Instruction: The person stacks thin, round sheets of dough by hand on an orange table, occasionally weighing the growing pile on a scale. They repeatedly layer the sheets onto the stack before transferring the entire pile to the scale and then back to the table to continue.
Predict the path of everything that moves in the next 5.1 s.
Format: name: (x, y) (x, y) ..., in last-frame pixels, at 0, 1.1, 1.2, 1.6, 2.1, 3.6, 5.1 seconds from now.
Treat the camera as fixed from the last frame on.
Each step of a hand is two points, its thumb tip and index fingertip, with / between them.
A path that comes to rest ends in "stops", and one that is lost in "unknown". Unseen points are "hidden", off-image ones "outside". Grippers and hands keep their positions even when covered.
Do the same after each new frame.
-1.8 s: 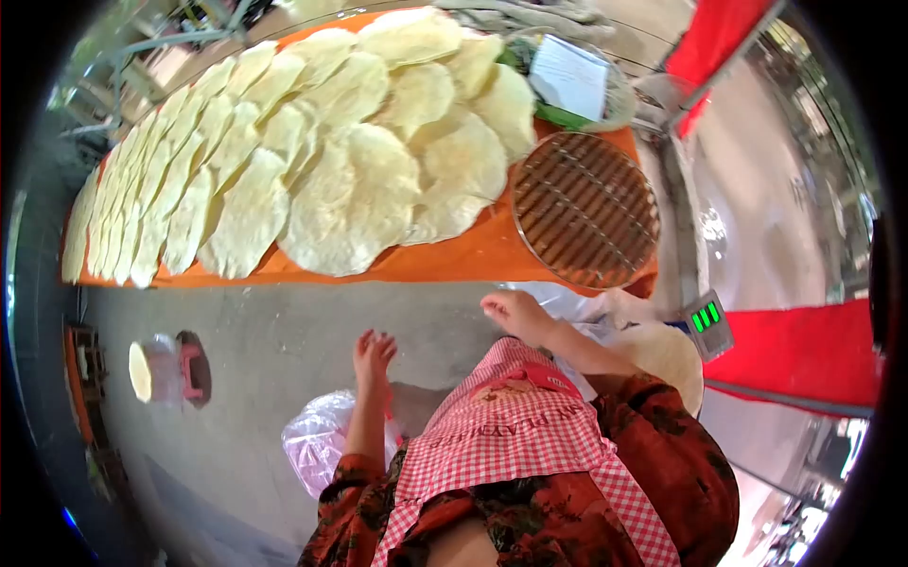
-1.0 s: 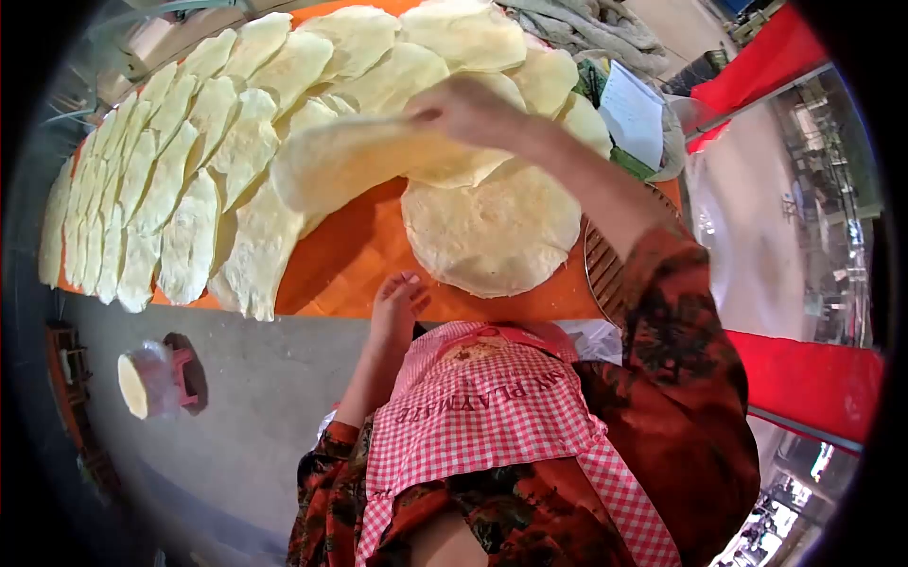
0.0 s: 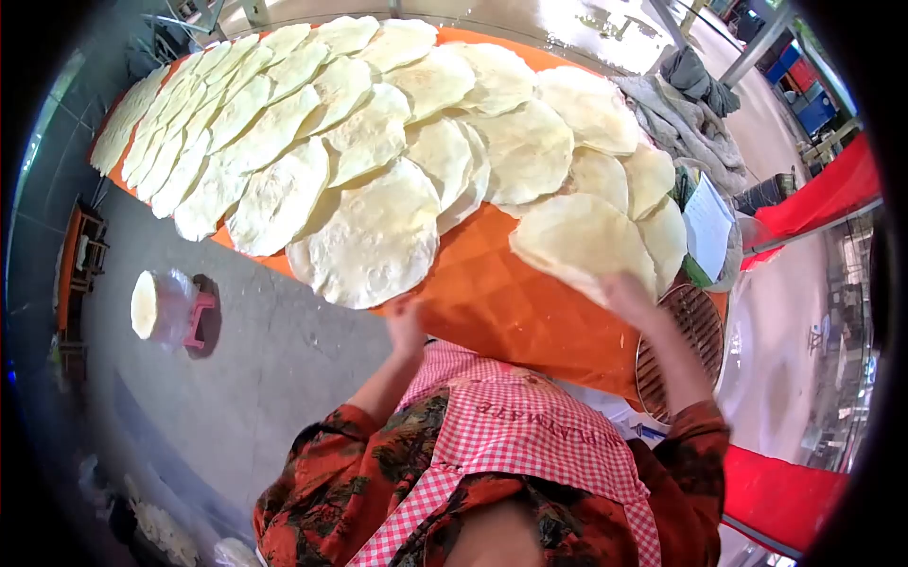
thin round dough sheet with a crease: (369, 237) (369, 237) (369, 237) (369, 237) (369, 237) (273, 191) (336, 165)
thin round dough sheet: (367, 135) (367, 135) (367, 135) (367, 135) (367, 135) (367, 135) (419, 179)
thin round dough sheet: (582, 245) (364, 205) (364, 195) (321, 42) (394, 163) (448, 234) (451, 248)
stack of round dough sheets: (582, 252) (338, 210) (338, 199) (292, 53) (372, 158) (441, 255) (441, 255)
left hand: (417, 299)/(410, 294) (315, 264)/(319, 262) (307, 247)/(313, 244) (331, 238)/(340, 236) (340, 228)/(351, 228) (285, 216)/(291, 212) (347, 196)/(357, 197)
right hand: (608, 289)/(602, 289) (332, 269)/(337, 256) (347, 241)/(355, 238) (369, 6)/outside (409, 210)/(421, 193) (488, 247)/(494, 242) (437, 169)/(444, 181)

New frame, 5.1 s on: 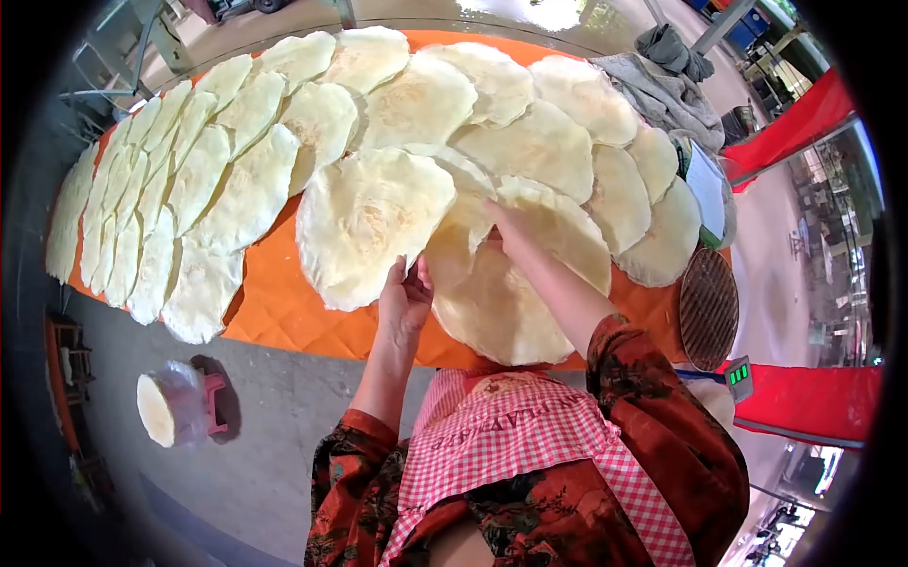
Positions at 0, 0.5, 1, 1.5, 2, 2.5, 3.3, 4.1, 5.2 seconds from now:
thin round dough sheet with a crease: (372, 224) (445, 197) (530, 244) (539, 265) (529, 262) (517, 260) (522, 245) (527, 249) (635, 78)
thin round dough sheet: (460, 215) (565, 212) hidden hidden hidden hidden hidden hidden hidden
left hand: (399, 260)/(412, 257) (481, 270)/(496, 271) (552, 323)/(556, 330) (442, 334)/(450, 330) (465, 301)/(455, 299) (418, 301)/(405, 291) (497, 297)/(501, 294) (497, 305)/(505, 287) (508, 314)/(495, 303)
right hand: (485, 203)/(490, 213) (552, 193)/(538, 185) (579, 282)/(572, 267) (597, 303)/(590, 295) (596, 297)/(590, 299) (565, 329)/(577, 317) (538, 305)/(535, 292) (540, 326)/(531, 303) (659, 24)/(660, 26)

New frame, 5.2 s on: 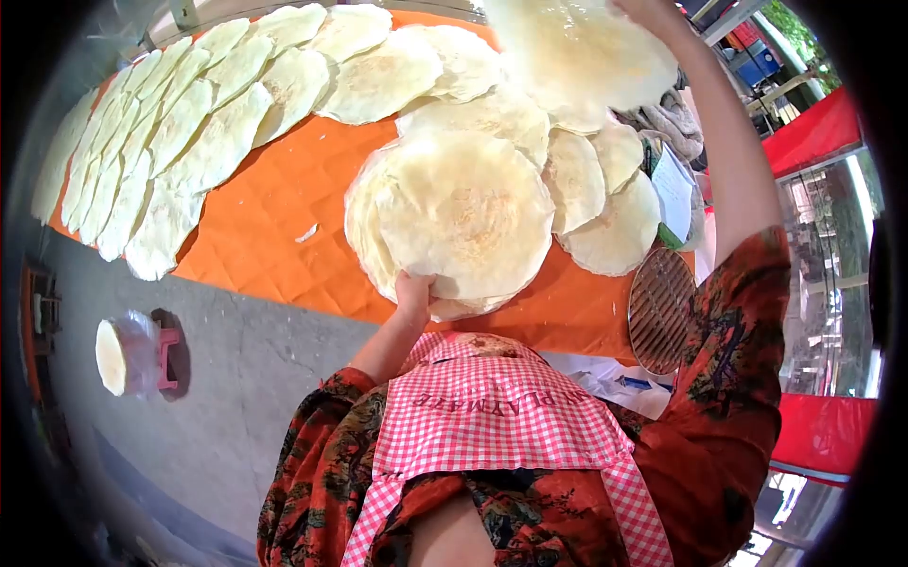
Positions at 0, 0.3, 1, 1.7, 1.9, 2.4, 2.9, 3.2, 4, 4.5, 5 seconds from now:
thin round dough sheet with a crease: (582, 50) (484, 154) (440, 143) (443, 207) (444, 204) (444, 205) (443, 200) (458, 191) (431, 195) (423, 133) (435, 193)
left hand: (434, 274)/(424, 263) (435, 270)/(432, 259) (382, 267)/(374, 255) (403, 264)/(404, 248) (396, 256)/(404, 247) (406, 257)/(405, 247) (413, 253)/(417, 251) (406, 259)/(409, 257) (400, 257)/(411, 257) (364, 254)/(357, 243) (367, 239)/(374, 242)
right hand: outside (492, 222)/(483, 214) (510, 163)/(509, 169) (442, 270)/(442, 265) (441, 272)/(442, 265) (423, 279)/(430, 255) (417, 266)/(430, 241) (481, 199)/(478, 186) (425, 268)/(433, 256) (480, 182)/(472, 171) (432, 255)/(428, 247)

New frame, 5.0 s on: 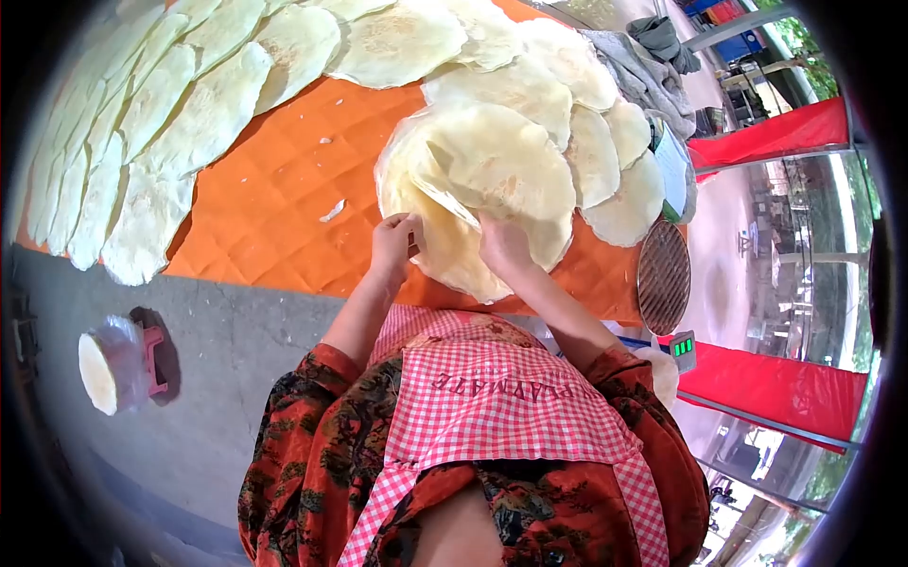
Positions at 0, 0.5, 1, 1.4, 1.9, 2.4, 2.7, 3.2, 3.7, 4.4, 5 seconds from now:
thin round dough sheet with a crease: (490, 170) (488, 180) (580, 132) (515, 151) (482, 175) (502, 152) (486, 166) (484, 170) stops
left hand: (414, 217)/(418, 220) (436, 223)/(422, 223) (425, 229)/(424, 228) (425, 233)/(428, 227) (427, 230)/(436, 223) (398, 208)/(396, 207) (401, 193)/(409, 203) (416, 220)/(416, 204) (406, 222)/(414, 211) (419, 226)/(414, 207) (412, 221)/(408, 206)
right hand: (487, 234)/(483, 226) (449, 251)/(457, 229) (645, 108)/(641, 96) (498, 219)/(483, 203) (467, 244)/(461, 221) (493, 209)/(484, 203) (480, 223)/(475, 218) (475, 230)/(470, 222) (478, 230)/(471, 215) (450, 229)/(453, 211) (431, 232)/(448, 217)

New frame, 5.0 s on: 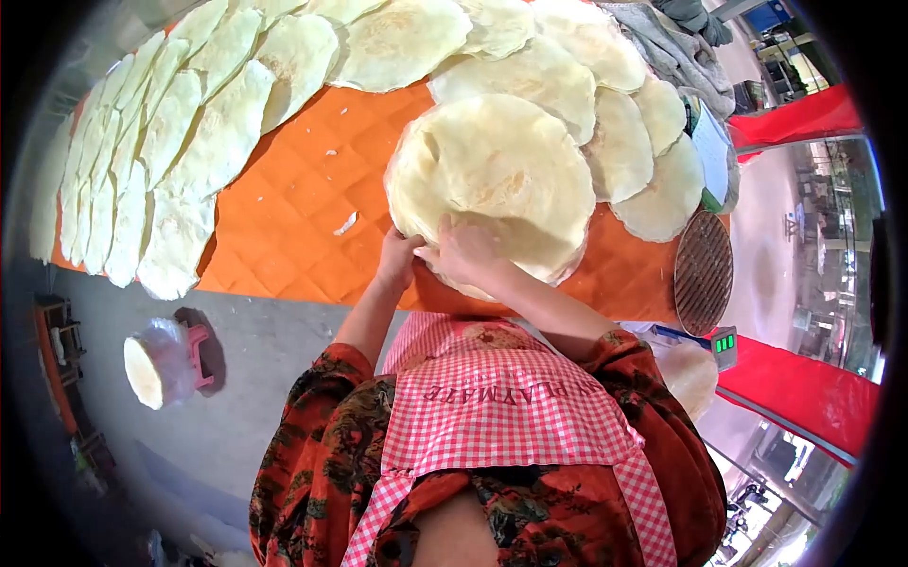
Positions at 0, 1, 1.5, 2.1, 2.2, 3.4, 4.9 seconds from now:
thin round dough sheet with a crease: (494, 181) (673, 107) (494, 162) (499, 174) (566, 145) (571, 159) (588, 130)
left hand: (423, 230)/(420, 214) (421, 223)/(425, 214) (413, 228)/(422, 218) (423, 220)/(427, 213) (402, 213)/(421, 212) (419, 223)/(416, 210) (416, 215)/(416, 205)
right hand: (439, 245)/(457, 226) (716, 81)/(697, 59) (464, 211)/(458, 206) (513, 184)/(510, 176) (583, 131)/(565, 114) (611, 126)/(617, 95) (603, 91)/(591, 66)

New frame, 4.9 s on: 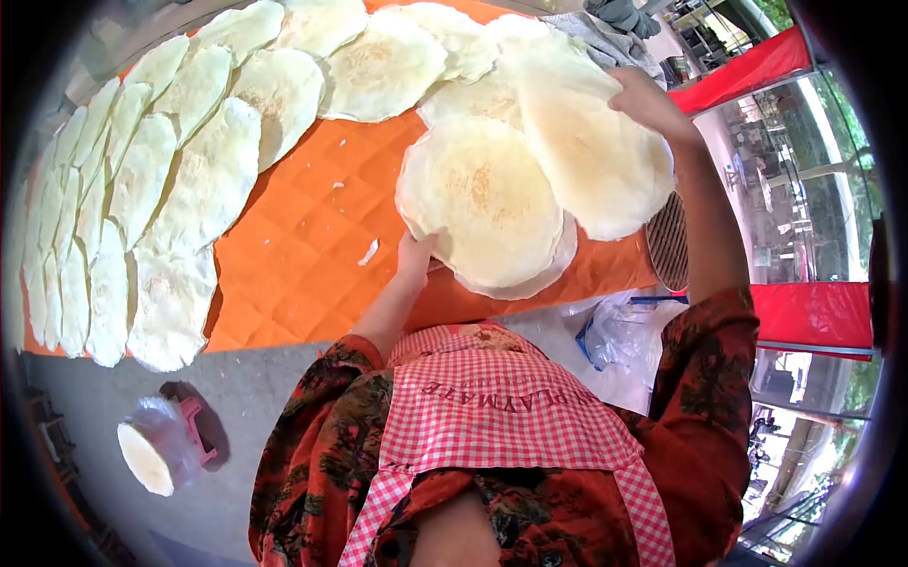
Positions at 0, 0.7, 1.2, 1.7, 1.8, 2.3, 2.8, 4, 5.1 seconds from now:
thin round dough sheet with a crease: (593, 139) (484, 180) (482, 181) (505, 171) (561, 142) (488, 188) (489, 190) (519, 197) (512, 204)
left hand: (438, 233)/(431, 225) (425, 234)/(433, 226) (430, 232)/(432, 223) (436, 235)/(432, 227) (436, 234)/(433, 226) (436, 239)/(433, 229) (413, 230)/(434, 225) (445, 241)/(443, 241) (430, 236)/(437, 231)
right hand: (604, 108)/(589, 88) (452, 219)/(446, 216) (441, 222)/(437, 207) (519, 150)/(507, 135) (579, 99)/(559, 83) (439, 247)/(448, 233) (445, 249)/(453, 224) (494, 243)/(488, 238) (490, 278)/(490, 256)

